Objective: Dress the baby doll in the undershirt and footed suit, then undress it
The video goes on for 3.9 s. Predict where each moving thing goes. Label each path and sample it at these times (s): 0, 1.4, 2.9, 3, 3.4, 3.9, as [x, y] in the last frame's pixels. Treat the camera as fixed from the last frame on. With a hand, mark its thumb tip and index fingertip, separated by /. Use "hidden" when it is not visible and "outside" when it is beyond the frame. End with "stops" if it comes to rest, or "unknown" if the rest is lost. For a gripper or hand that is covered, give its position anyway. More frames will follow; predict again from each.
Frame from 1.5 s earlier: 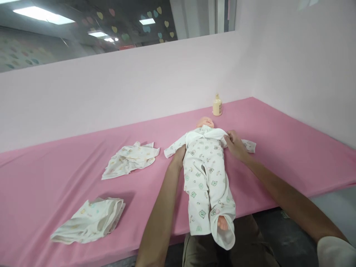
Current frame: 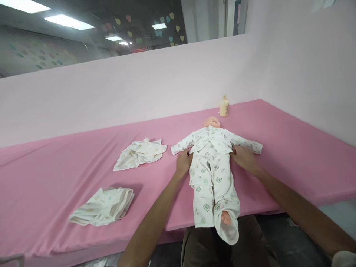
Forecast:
left hand: [192, 154]/[190, 158] [204, 156]/[207, 156] [198, 141]/[200, 143] [197, 142]/[199, 144] [199, 128]/[204, 126] [204, 132]/[211, 131]
right hand: [231, 151]/[234, 156] [218, 155]/[217, 158] [219, 135]/[223, 141] [219, 135]/[223, 141] unknown

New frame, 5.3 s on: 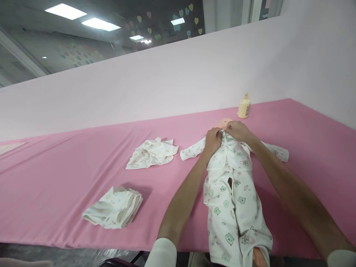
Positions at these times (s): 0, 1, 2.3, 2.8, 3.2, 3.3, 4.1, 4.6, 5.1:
white patterned baby shirt: [229, 153] [229, 153] [229, 151] [228, 154] [228, 154] [228, 154] [227, 156] [226, 155] [253, 143]
left hand: [221, 133]/[225, 133] [222, 135]/[223, 128] [220, 133]/[221, 138] [217, 136]/[213, 140] [216, 139]/[219, 136] [217, 139]/[220, 137] [220, 146]/[223, 150] [221, 145]/[219, 150] [192, 138]/[191, 139]
right hand: [227, 130]/[230, 133] [229, 135]/[230, 135] [234, 132]/[237, 134] [232, 147]/[234, 148] [225, 142]/[234, 147] [226, 145]/[234, 147] [233, 145]/[235, 148] [231, 147]/[234, 150] [274, 127]/[281, 127]

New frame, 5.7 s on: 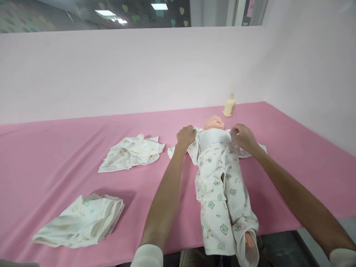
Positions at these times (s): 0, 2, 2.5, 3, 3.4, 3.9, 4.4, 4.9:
baby doll: [215, 140] [218, 144] [223, 142] [219, 144] [220, 142] [211, 139] stops
white patterned baby shirt: [234, 145] [189, 161] [191, 158] [189, 158] [186, 159] [244, 145] [247, 146] [250, 149]
left hand: [192, 132]/[193, 134] [180, 146]/[178, 149] [180, 147]/[178, 150] unknown
right hand: [233, 132]/[232, 134] [190, 147]/[186, 146] [193, 139]/[191, 135] [182, 148]/[181, 142] [247, 124]/[242, 127] [267, 142]/[263, 146] [290, 139]/[284, 140] [259, 141]/[259, 145]

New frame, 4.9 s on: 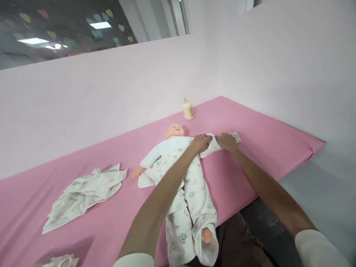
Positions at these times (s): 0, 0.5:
right hand: [217, 136]/[220, 139] [225, 134]/[225, 138]

